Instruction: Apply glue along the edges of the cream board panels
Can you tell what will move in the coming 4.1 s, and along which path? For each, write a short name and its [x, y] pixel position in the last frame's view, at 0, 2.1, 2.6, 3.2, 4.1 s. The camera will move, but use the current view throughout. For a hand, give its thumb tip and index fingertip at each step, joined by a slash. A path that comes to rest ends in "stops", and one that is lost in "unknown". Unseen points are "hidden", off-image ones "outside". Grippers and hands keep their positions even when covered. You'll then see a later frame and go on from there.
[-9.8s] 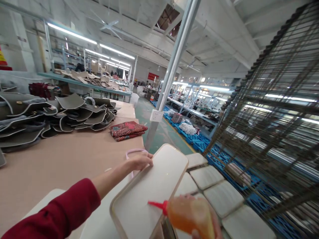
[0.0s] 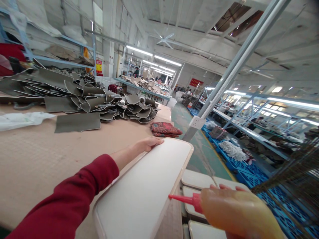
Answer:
glue squeeze bottle with red nozzle: [232, 211] hidden hidden [191, 182] [240, 202]
cream board panel: [145, 189] [156, 164] [162, 162] [170, 159] [155, 166]
left hand: [167, 142]/[163, 143] [142, 138]/[145, 137] unknown

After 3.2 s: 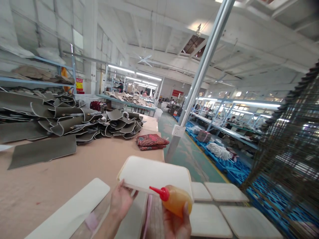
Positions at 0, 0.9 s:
glue squeeze bottle with red nozzle: [175, 200] [220, 211]
cream board panel: [155, 177] [135, 190]
left hand: [125, 185]/[133, 181] [149, 174]/[147, 173]
right hand: [190, 205]/[179, 195] [240, 213]/[226, 197]

